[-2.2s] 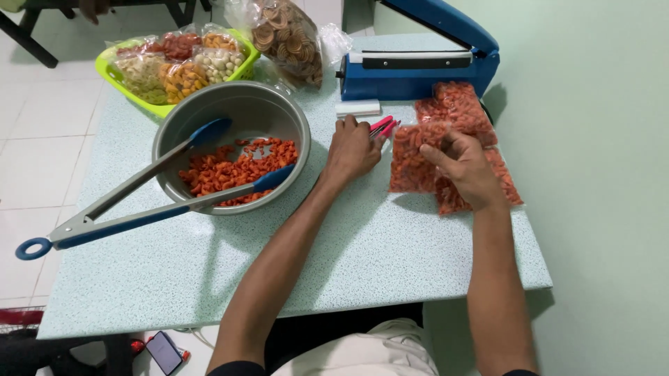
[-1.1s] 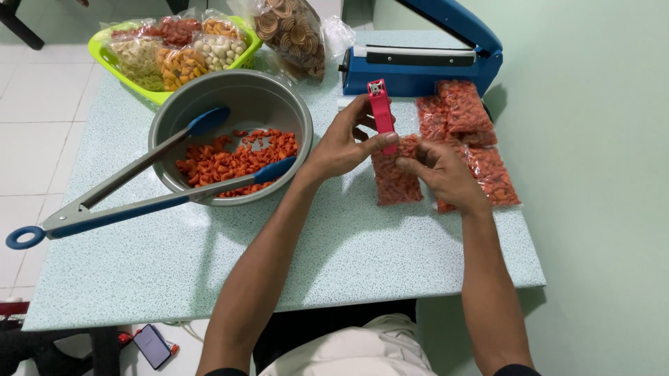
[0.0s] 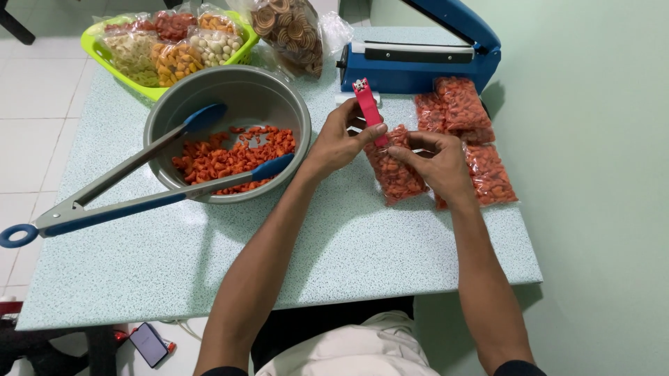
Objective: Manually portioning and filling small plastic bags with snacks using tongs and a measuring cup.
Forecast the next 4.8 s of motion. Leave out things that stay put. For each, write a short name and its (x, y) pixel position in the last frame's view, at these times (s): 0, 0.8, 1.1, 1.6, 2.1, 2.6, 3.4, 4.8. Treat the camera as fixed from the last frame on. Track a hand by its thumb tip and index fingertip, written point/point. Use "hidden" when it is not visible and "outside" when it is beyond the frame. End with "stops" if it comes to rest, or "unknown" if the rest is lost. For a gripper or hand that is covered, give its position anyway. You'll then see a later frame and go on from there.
pink stapler: (370, 110) (359, 103) (373, 123) (381, 134) (382, 134) (380, 135) (379, 123) (349, 136)
filled bag of orange snacks: (395, 166) (402, 162) (460, 154) (486, 162) (483, 166) (484, 166) (479, 164) (479, 164)
left hand: (383, 127)/(373, 104) (372, 111)/(352, 95) (380, 137)/(363, 119) (385, 145)/(373, 131) (383, 148)/(373, 130) (384, 150)/(372, 131) (377, 132)/(372, 120) (337, 173)/(340, 144)
right hand: (392, 150)/(401, 141) (402, 142)/(413, 149) (458, 133)/(467, 134) (483, 137)/(485, 138) (479, 136)/(484, 142) (480, 141)/(486, 147) (487, 121)/(485, 113) (348, 154)/(342, 148)

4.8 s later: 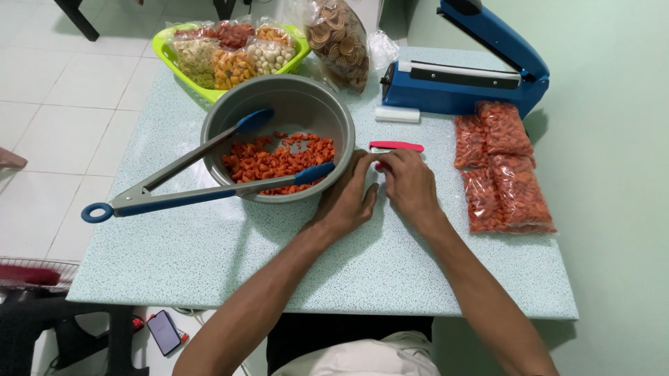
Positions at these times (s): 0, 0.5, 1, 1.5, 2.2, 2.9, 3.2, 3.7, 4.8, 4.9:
pink stapler: (395, 151) (387, 137) (370, 125) (383, 126) (373, 129) (373, 129) (373, 129) (373, 129) (357, 129) (360, 129)
gray bowl of orange snacks: (278, 139) (278, 139) (278, 139) (278, 139) (255, 142) stops
left hand: (376, 186)/(382, 158) (414, 189)/(410, 152) (393, 169)/(377, 133) (387, 190)/(386, 151) (374, 222)/(376, 211) (357, 217)/(353, 211) (359, 210)/(356, 203) (363, 192)/(354, 169) (367, 157)/(359, 130) (368, 156)/(362, 130)
right hand: (386, 168)/(380, 162) (424, 151)/(412, 138) (404, 162)/(388, 151) (394, 144)/(390, 130) (326, 145)/(316, 138) (320, 152)/(314, 140) (321, 155)/(318, 141) (364, 139)/(364, 120) (404, 124)/(401, 121) (406, 124)/(404, 122)

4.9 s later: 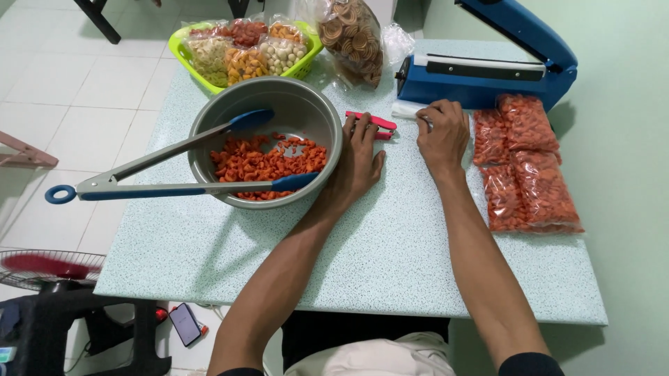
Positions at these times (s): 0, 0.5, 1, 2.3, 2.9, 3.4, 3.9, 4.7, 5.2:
pink stapler: (372, 125) (385, 128) (386, 127) (387, 128) (387, 128) (387, 128) (387, 128) (378, 122) (384, 121)
small empty clear plastic bag: hidden (416, 111) (427, 118) (431, 110) (418, 125) (404, 113) (403, 115) (445, 92) (439, 98)
left hand: (382, 153)/(375, 126) (390, 156)/(390, 131) (391, 156)/(390, 131) (391, 159)/(392, 133) (412, 167)/(415, 137) (391, 138)/(387, 110) (399, 145)/(401, 123) (396, 155)/(392, 133) (401, 162)/(396, 133)
right hand: (421, 119)/(420, 117) (429, 121)/(428, 121) (435, 119)/(435, 107) (426, 115)/(433, 104) (402, 132)/(411, 120) (426, 123)/(421, 118) (429, 106)/(421, 103) (448, 101)/(441, 109) (446, 106)/(436, 115)

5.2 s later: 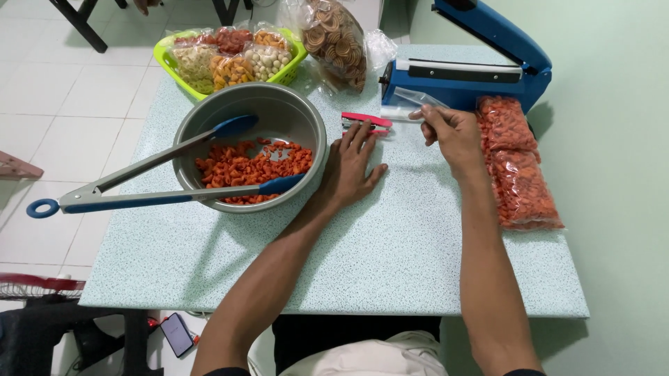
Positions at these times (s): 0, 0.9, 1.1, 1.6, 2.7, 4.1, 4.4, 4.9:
small empty clear plastic bag: (418, 101) (443, 94) (431, 103) (396, 129) (400, 155) (387, 144) stops
left hand: (385, 164)/(379, 136) (392, 163)/(393, 159) (397, 153)/(389, 130) (381, 143)/(384, 146) (399, 163)/(391, 157) (390, 148)/(378, 154) (391, 153)/(378, 162) (382, 154)/(372, 161)
right hand: (425, 108)/(416, 118) (452, 94)/(448, 90) (424, 112)/(429, 98) (398, 130)/(396, 123) (407, 151)/(401, 141) (392, 158)/(403, 144) (397, 158)/(401, 155) (402, 159)/(400, 151)

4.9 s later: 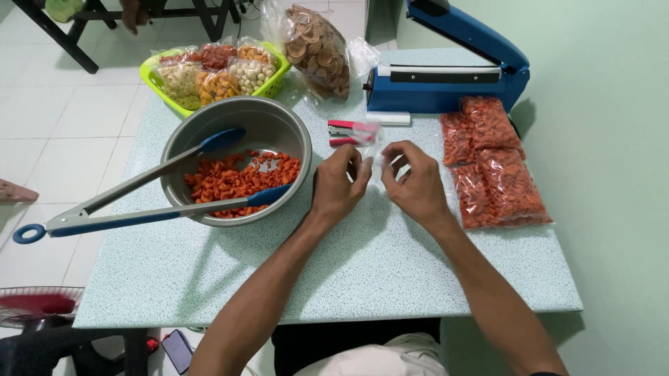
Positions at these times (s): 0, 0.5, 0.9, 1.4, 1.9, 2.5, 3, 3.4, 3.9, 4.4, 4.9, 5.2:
small empty clear plastic bag: (373, 148) (381, 155) (373, 155) (376, 159) (383, 171) (381, 159) (377, 155) (375, 160) (376, 154) (372, 158) stops
left hand: (368, 160)/(358, 167) (368, 166)/(367, 160) (367, 163)/(361, 165) (371, 165)/(369, 155) (375, 158)/(378, 176) (364, 152)/(368, 151) (359, 146)/(367, 151) (354, 145)/(363, 149) (385, 163)/(368, 144) (364, 172)/(365, 154) (364, 155)/(365, 152) (377, 165)/(372, 146)
right hand: (387, 164)/(384, 156) (399, 157)/(402, 146) (384, 156)/(388, 154) (381, 159)/(377, 164) (399, 150)/(392, 156) (392, 153)/(399, 149) (388, 161)/(399, 139) (391, 154)/(392, 153) (389, 153)/(395, 158) (382, 164)/(386, 172) (375, 177)/(382, 168) (382, 163)/(389, 160)

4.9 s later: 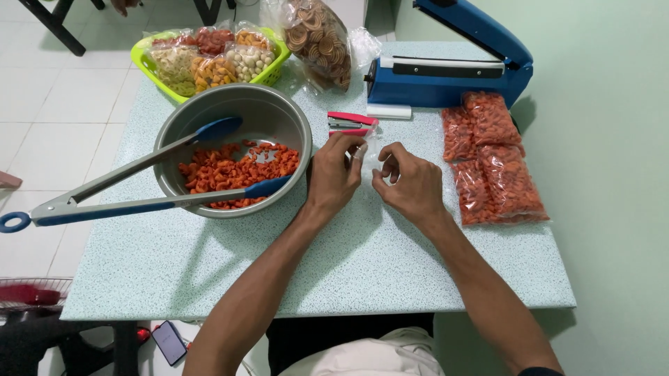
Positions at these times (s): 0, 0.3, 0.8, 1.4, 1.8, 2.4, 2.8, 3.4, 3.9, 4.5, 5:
small empty clear plastic bag: (371, 153) (375, 155) (377, 157) (382, 160) (390, 165) (391, 165) (392, 163) (376, 180) (378, 178) (383, 171) (384, 171)
left hand: (365, 148)/(366, 145) (378, 159)/(373, 140) (370, 159)/(369, 153) (370, 154)/(367, 148) (397, 182)/(390, 160) (390, 178)/(387, 172) (393, 174)/(391, 166) (375, 191)/(386, 167) (377, 180)/(386, 170) (386, 178)/(385, 172) (385, 168)/(379, 172)
right hand: (376, 172)/(383, 162) (384, 157)/(391, 154) (379, 161)/(393, 153) (397, 159)/(399, 151) (404, 151)/(405, 146) (371, 204)/(381, 129) (370, 188)/(377, 152) (363, 192)/(366, 157) (361, 189)/(365, 156) stops

